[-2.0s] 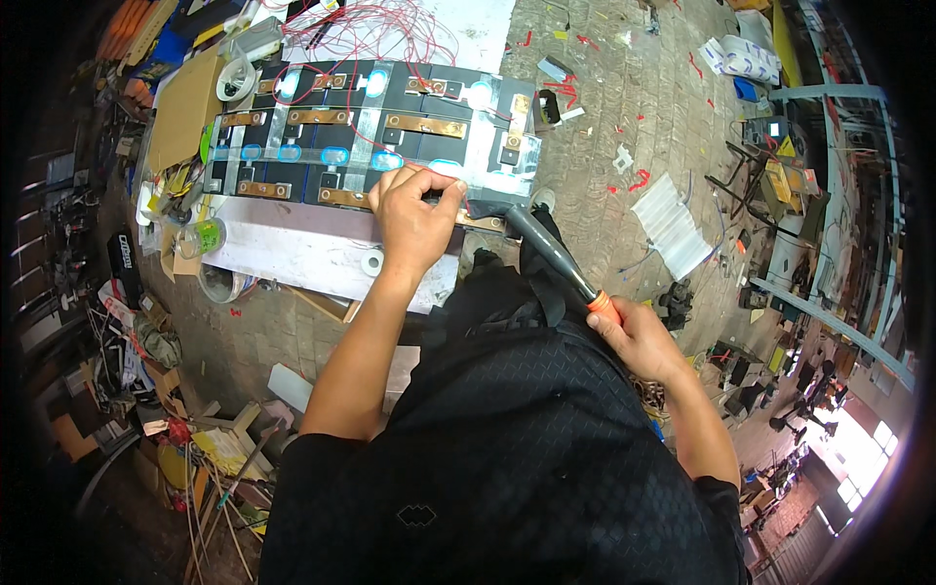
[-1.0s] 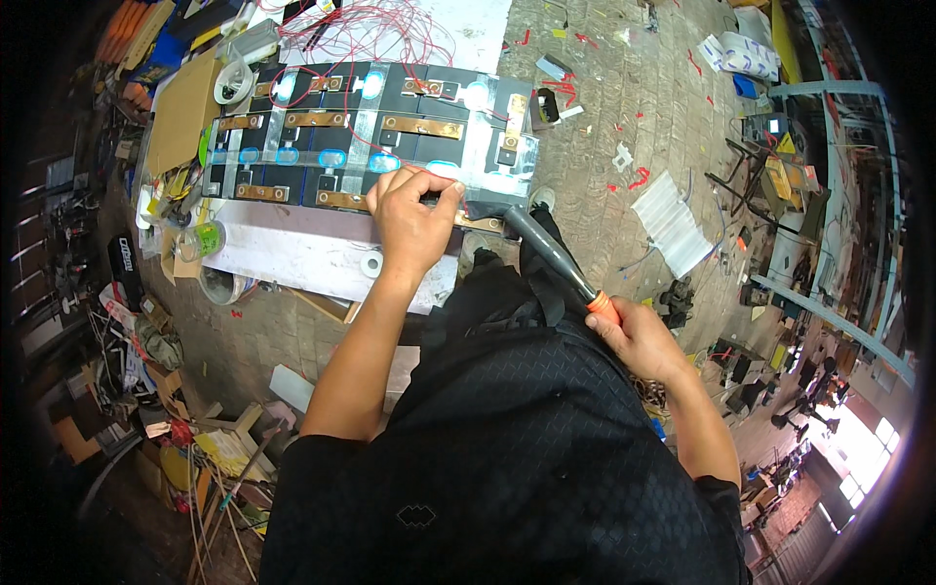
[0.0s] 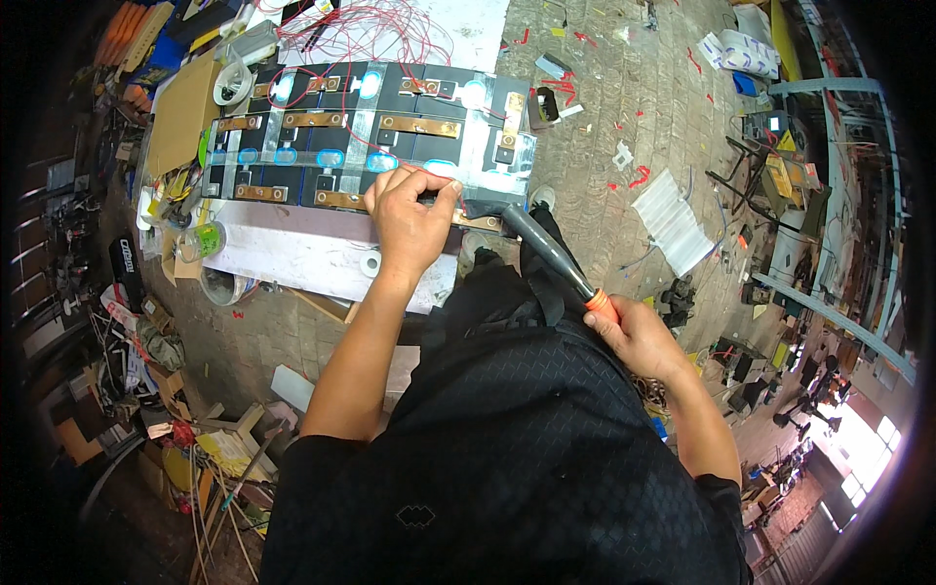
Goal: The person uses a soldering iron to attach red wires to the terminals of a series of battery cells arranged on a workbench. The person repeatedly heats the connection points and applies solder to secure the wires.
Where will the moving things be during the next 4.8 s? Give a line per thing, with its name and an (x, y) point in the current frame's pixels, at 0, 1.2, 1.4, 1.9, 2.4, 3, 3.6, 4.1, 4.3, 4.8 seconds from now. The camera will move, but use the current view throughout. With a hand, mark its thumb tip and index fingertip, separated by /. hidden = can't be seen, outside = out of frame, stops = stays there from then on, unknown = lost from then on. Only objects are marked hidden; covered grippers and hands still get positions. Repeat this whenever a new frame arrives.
soldering iron with orange handle: (557, 259) (558, 258) (557, 258) (560, 258) (615, 233) (662, 216) (696, 240) (756, 218) (801, 177) hidden
right hand: (587, 319)/(604, 321) (589, 321)/(603, 319) (589, 321)/(603, 319) (592, 322)/(606, 322) (635, 300)/(632, 307) (661, 280)/(661, 290) (686, 290)/(684, 298) (747, 268)/(749, 272) (793, 228)/(794, 230) (874, 121)/(871, 124)

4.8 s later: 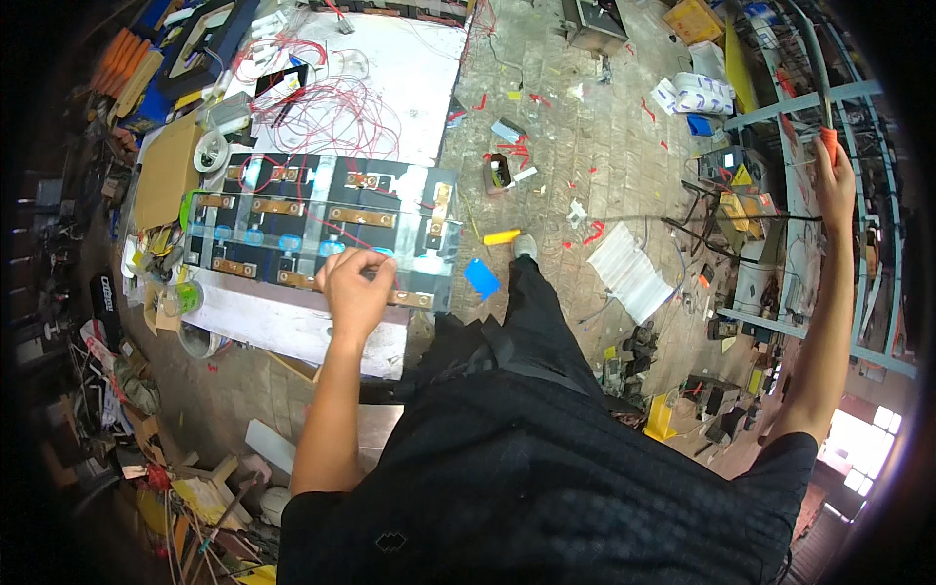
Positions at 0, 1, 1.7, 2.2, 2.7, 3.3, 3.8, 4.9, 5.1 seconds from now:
soldering iron with orange handle: (822, 91) (613, 142) (596, 152) (616, 129) (639, 142) (642, 149) (639, 118) (647, 52) (582, 99)
red wire bundle with white connector: (281, 54) (281, 54) (281, 54) (281, 54) (281, 54) (268, 47) hidden (612, 194) (591, 235)
left hand: (392, 264)/(384, 268) (378, 256)/(375, 265) (382, 268)/(369, 261) (443, 151)/(428, 147) (328, 83)/(319, 90) (290, 42)/(291, 49) unknown
right hand: (815, 144)/(813, 147) (631, 184)/(637, 192) (613, 198)/(619, 204) (628, 172)/(634, 177) (645, 185)/(653, 191) (649, 193)/(655, 199) (640, 163)/(646, 167) (645, 160)/(652, 143) (599, 221)/(595, 193)

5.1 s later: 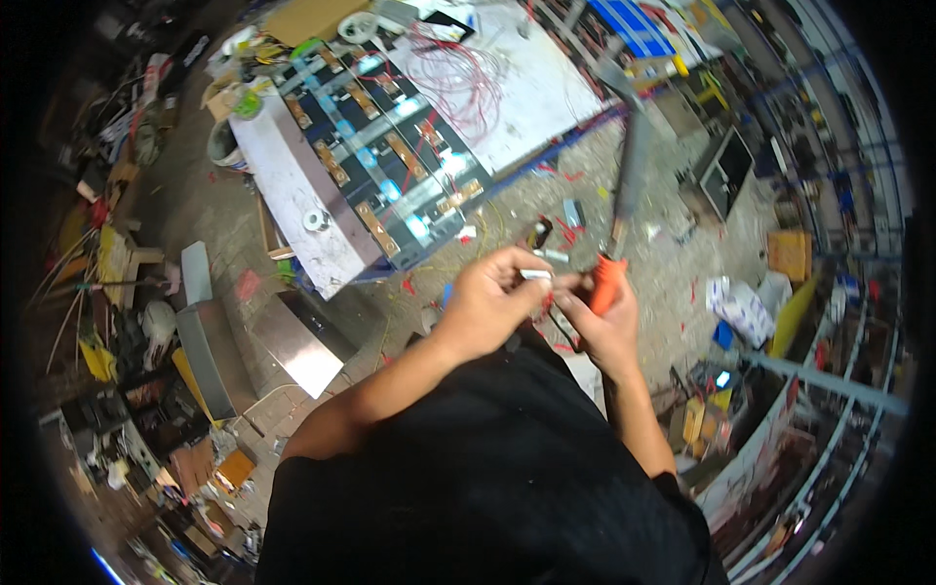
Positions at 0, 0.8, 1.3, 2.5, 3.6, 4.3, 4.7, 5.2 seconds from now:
soldering iron with orange handle: (626, 197) (491, 191) (489, 175) (604, 127) (493, 164) (354, 195) (333, 194) (405, 214)
red wire bundle with white connector: (548, 297) (459, 318) (488, 296) (385, 312) (411, 273) (356, 290) (319, 293) (259, 232)
left hand: (546, 284)/(547, 272) (450, 304)/(460, 285) (476, 287)/(481, 280) (212, 363)/(215, 360) (401, 313)/(378, 283) (358, 294)/(359, 269) (318, 298)/(322, 285) (244, 172)/(248, 168)
right hand: (564, 296)/(579, 275) (472, 302)/(486, 283) (500, 278)/(508, 261) (589, 235)/(597, 219) (511, 276)/(518, 260) (375, 306)/(371, 280) (326, 309)/(331, 283) (373, 305)/(390, 287)

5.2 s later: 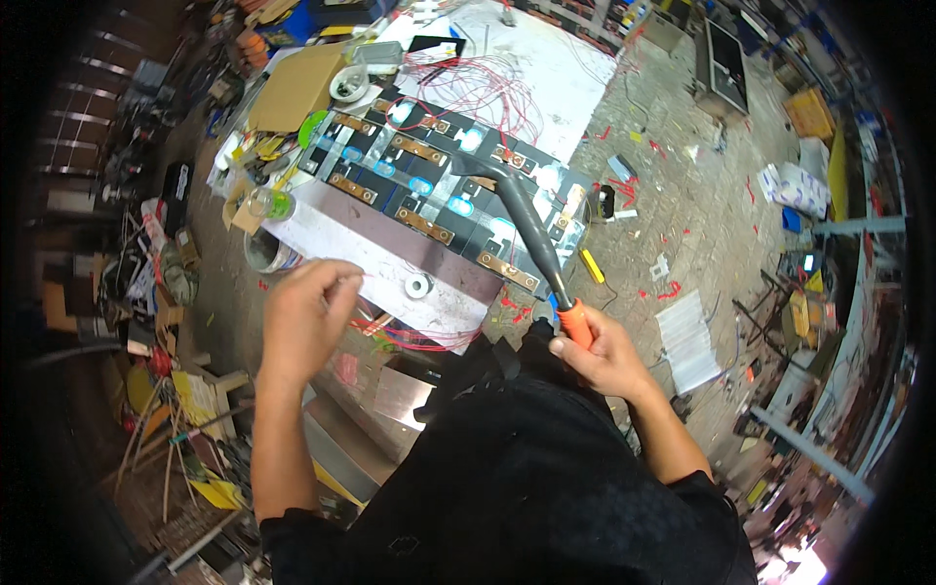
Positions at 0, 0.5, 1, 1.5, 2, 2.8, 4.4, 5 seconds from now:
soldering iron with orange handle: (538, 249) (585, 317) (638, 356) (649, 348) (630, 346) (521, 274) stops
red wire bundle with white connector: (409, 335) (409, 301) (441, 229) (438, 215) (431, 214) (420, 247) stops
left hand: (353, 281)/(353, 275) (449, 174)/(448, 175) (518, 125)/(515, 125) (534, 120)/(528, 121) (503, 117)/(499, 119) (491, 176)/(491, 172) stops
right hand: (552, 347)/(555, 323) (543, 401)/(553, 392) (569, 418)/(575, 424) (585, 412)/(591, 416) (570, 415)/(579, 414) (499, 342)/(508, 362) (495, 332)/(500, 352) (496, 330)/(500, 351)

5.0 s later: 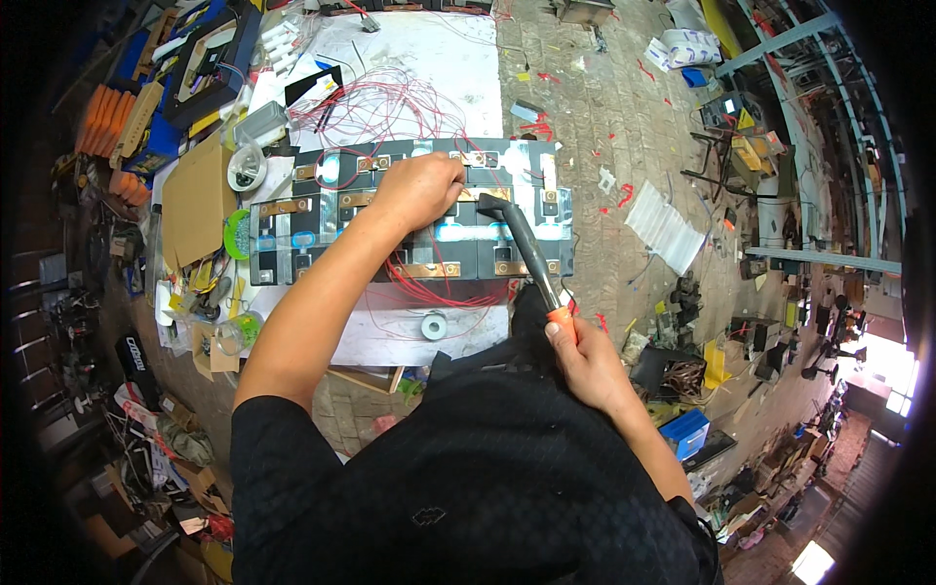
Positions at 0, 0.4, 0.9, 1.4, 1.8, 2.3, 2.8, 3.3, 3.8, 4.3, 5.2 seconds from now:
right hand: (551, 328)/(558, 342) (552, 327)/(564, 338) (554, 323)/(571, 336) (555, 320)/(569, 329) stops

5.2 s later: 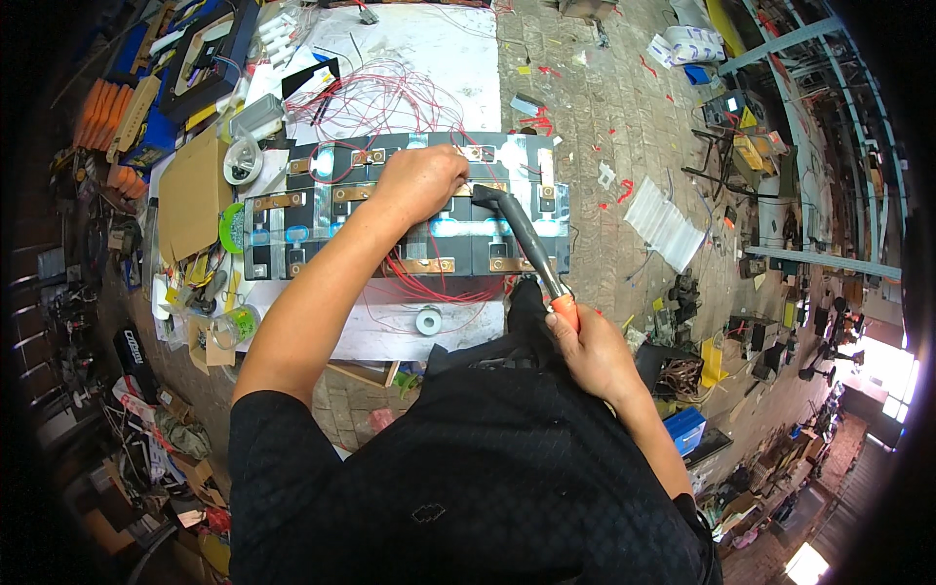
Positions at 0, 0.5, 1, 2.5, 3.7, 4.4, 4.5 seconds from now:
soldering iron with orange handle: (535, 253) (535, 253) (534, 253) (598, 236) (618, 246) (544, 226) (536, 222)
red wire bundle with white connector: (423, 290) (424, 289) (423, 289) (419, 286) (416, 284) (421, 411) (429, 424)
left hand: (458, 178)/(456, 179) (455, 178)/(455, 180) (457, 179)/(458, 179) (445, 178)/(445, 168) (428, 172)/(414, 157) (327, 404)/(313, 368) (330, 422)/(317, 396)
right hand: (552, 317)/(566, 325) (551, 318)/(565, 324) (553, 318)/(566, 324) (615, 327)/(604, 334) (617, 337)/(613, 340) (588, 334)/(577, 310) (583, 336)/(572, 311)

